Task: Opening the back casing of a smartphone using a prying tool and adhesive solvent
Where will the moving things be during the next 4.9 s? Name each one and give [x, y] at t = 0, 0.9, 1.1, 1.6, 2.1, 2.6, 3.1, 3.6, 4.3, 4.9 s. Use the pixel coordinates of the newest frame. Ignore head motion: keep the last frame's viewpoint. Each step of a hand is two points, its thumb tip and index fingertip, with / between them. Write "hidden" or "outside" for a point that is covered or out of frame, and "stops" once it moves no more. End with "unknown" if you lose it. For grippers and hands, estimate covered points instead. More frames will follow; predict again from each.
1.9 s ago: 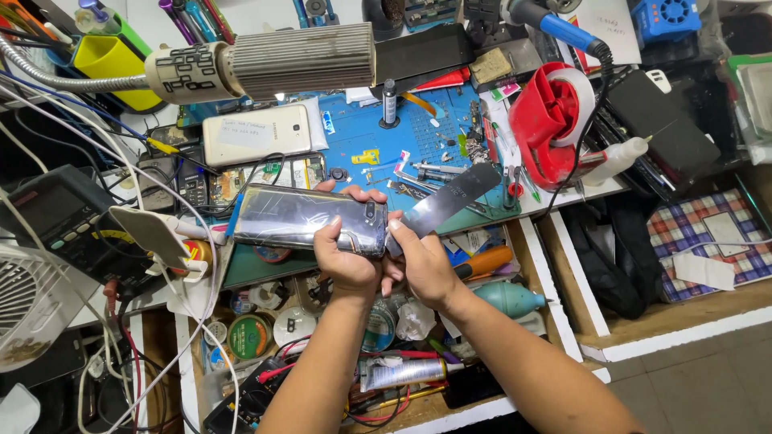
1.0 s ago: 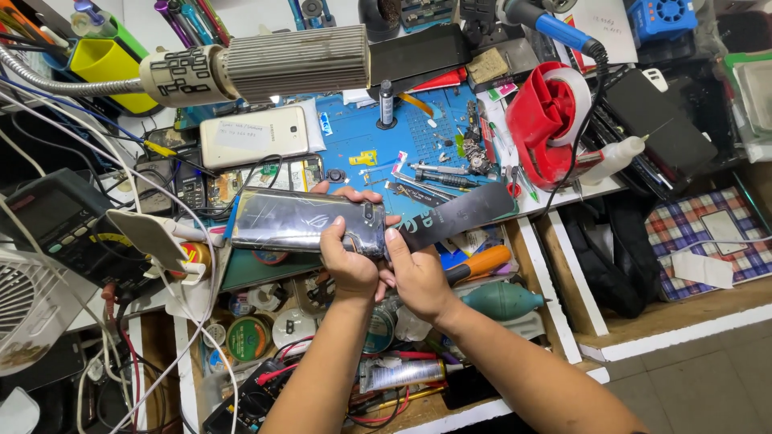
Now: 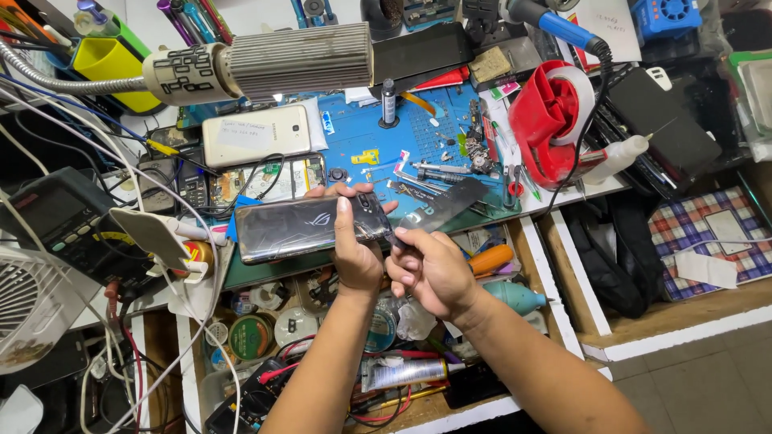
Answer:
thin black prying sheet: [442, 209] [444, 203] [439, 219] [434, 230] [434, 221] [438, 224] [433, 218] [435, 217] [445, 237] [457, 229]
left hand: [342, 201]/[323, 187] [309, 210]/[330, 183] [306, 212]/[336, 182] [314, 221]/[328, 188] [322, 222]/[333, 190] [323, 224]/[331, 189] [328, 225]/[334, 189] [324, 219]/[339, 180] [332, 225]/[324, 187] [342, 223]/[333, 184]
right hand: [397, 228]/[394, 251] [383, 244]/[376, 270] [386, 248]/[382, 265] [392, 229]/[375, 259] [395, 235]/[372, 234] [397, 237]/[377, 229] [395, 231]/[370, 241] [396, 235]/[382, 247] [388, 228]/[378, 277] [392, 233]/[383, 271]

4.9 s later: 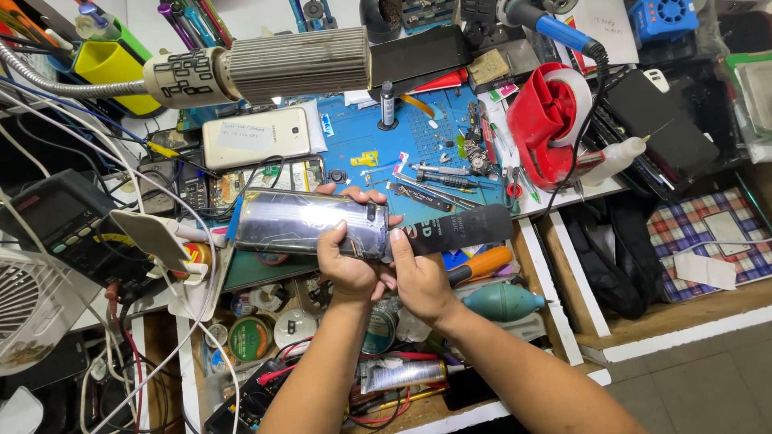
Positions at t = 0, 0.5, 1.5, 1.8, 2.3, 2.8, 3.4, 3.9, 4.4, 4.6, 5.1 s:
thin black prying sheet: [456, 230] [437, 243] [432, 199] [433, 196] [440, 197] [439, 206] [438, 205] [438, 204] [436, 217] [446, 205] [445, 208]
right hand: [392, 235]/[383, 273] [386, 238]/[383, 285] [396, 225]/[376, 247] [391, 226]/[393, 270] [386, 234]/[381, 270] [387, 236]/[383, 262] [388, 235]/[382, 262] [398, 230]/[383, 251] [394, 234]/[386, 266] stops

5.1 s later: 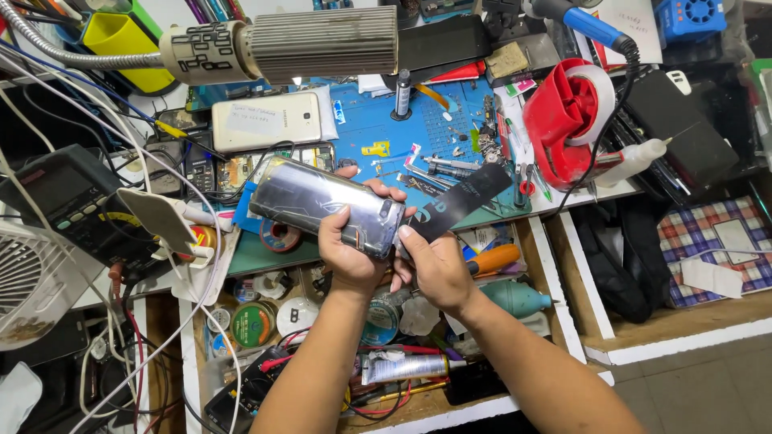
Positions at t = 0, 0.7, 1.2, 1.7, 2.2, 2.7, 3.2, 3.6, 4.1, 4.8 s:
thin black prying sheet: [457, 204] [491, 204] [492, 209] [489, 235] [485, 201] [474, 193] [472, 191] [475, 195] [484, 196] [482, 190]
left hand: [345, 211]/[353, 171] [338, 218]/[334, 173] [349, 213]/[336, 163] [349, 215]/[334, 164] [353, 217]/[337, 162] [360, 219]/[343, 162] [363, 221]/[345, 163] [368, 219]/[350, 164] [374, 224]/[363, 165] [358, 220]/[350, 165]
right hand: [401, 228]/[395, 262] [418, 209]/[411, 216] [438, 214]/[427, 215] [427, 209]/[434, 195] [425, 218]/[422, 224] [417, 214]/[412, 226] [415, 215]/[409, 231] [409, 220]/[411, 241] [414, 219]/[412, 246] [417, 211]/[415, 250]

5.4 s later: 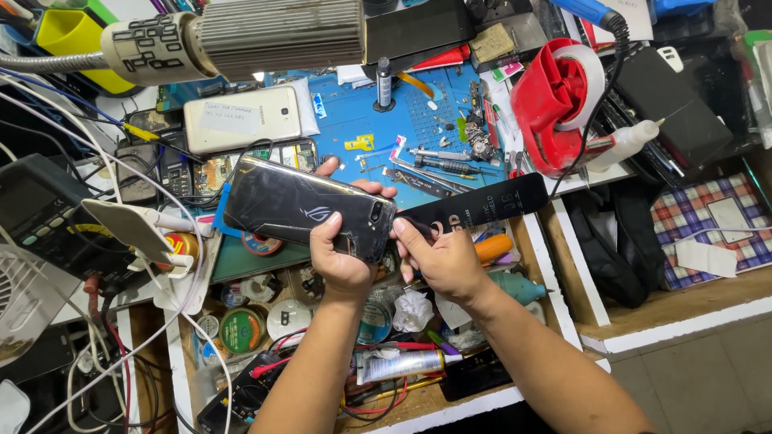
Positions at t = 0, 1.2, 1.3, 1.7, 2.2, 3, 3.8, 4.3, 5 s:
black smartphone: [309, 209] [315, 206] [316, 206] [311, 207] [311, 203] [309, 201] [315, 200] [318, 199] [321, 197]
thin black prying sheet: [473, 207] [469, 184] [461, 197] [461, 208] [463, 214] [452, 173] [435, 195] stops
needle-tip solvent squeeze bottle: [622, 143] [622, 143] [622, 143] [622, 143] [622, 143] [622, 143] [621, 146] [506, 234] [490, 235]
left hand: [333, 220]/[329, 163] [340, 220]/[340, 159] [339, 222]/[340, 159] [333, 221]/[335, 162] [335, 221]/[344, 164] [333, 220]/[342, 154] [332, 210]/[347, 154] stops
right hand: [396, 218]/[398, 255] [416, 216]/[398, 234] [411, 222]/[403, 246] [399, 221]/[390, 256] [402, 214]/[390, 251] [412, 205]/[404, 243] [607, 154]/[639, 132] [490, 249]/[502, 199] [492, 238]/[480, 225]

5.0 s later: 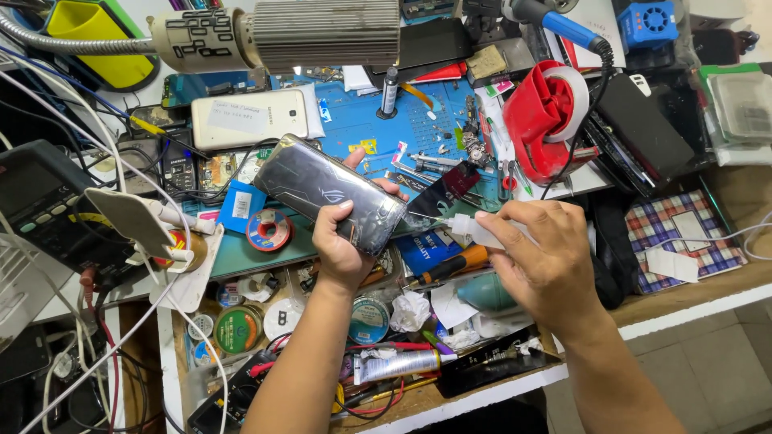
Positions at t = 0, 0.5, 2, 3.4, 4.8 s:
thin black prying sheet: [439, 197] [439, 196] [435, 196] [472, 190] [468, 196]
needle-tip solvent squeeze bottle: [491, 231] [490, 232] [607, 156] stops
left hand: [347, 208]/[359, 150] [349, 206]/[360, 150] [343, 202]/[361, 153] [288, 187]/[345, 139] [287, 202]/[346, 169]
right hand: [492, 236]/[483, 221] [496, 238]/[479, 222] [619, 190]/[637, 198] [412, 225]/[413, 255] [404, 218]/[393, 251]

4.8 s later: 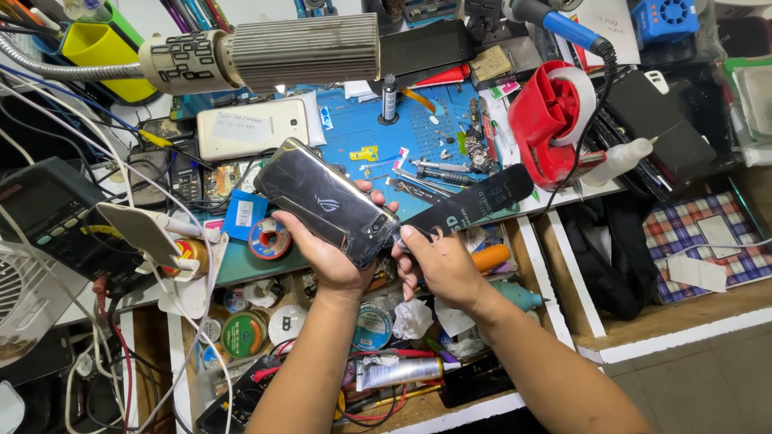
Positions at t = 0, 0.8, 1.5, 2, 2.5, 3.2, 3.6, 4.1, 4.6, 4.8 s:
black smartphone: [326, 203] [321, 204] [361, 213] [327, 208] [325, 206] [329, 201] [342, 200] stops
thin black prying sheet: [469, 205] [459, 222] [477, 178] [481, 192] [468, 195] [461, 203] [450, 205] [446, 213] [452, 196] [455, 206]
left hand: [286, 212]/[344, 179] [275, 221]/[347, 182] [327, 219]/[388, 194] [282, 221]/[344, 182] [282, 220]/[345, 181] [285, 209]/[348, 178] [293, 191]/[367, 183] [293, 190]/[367, 176] [297, 189]/[371, 182] [295, 188]/[371, 183]
right hand: [404, 228]/[393, 261] [396, 230]/[381, 265] [428, 185]/[414, 221] [416, 230]/[413, 268] [411, 232]/[408, 270] [404, 230]/[396, 267] [404, 238]/[410, 279] [405, 231]/[394, 248] [402, 223]/[403, 266] [400, 229]/[398, 270]

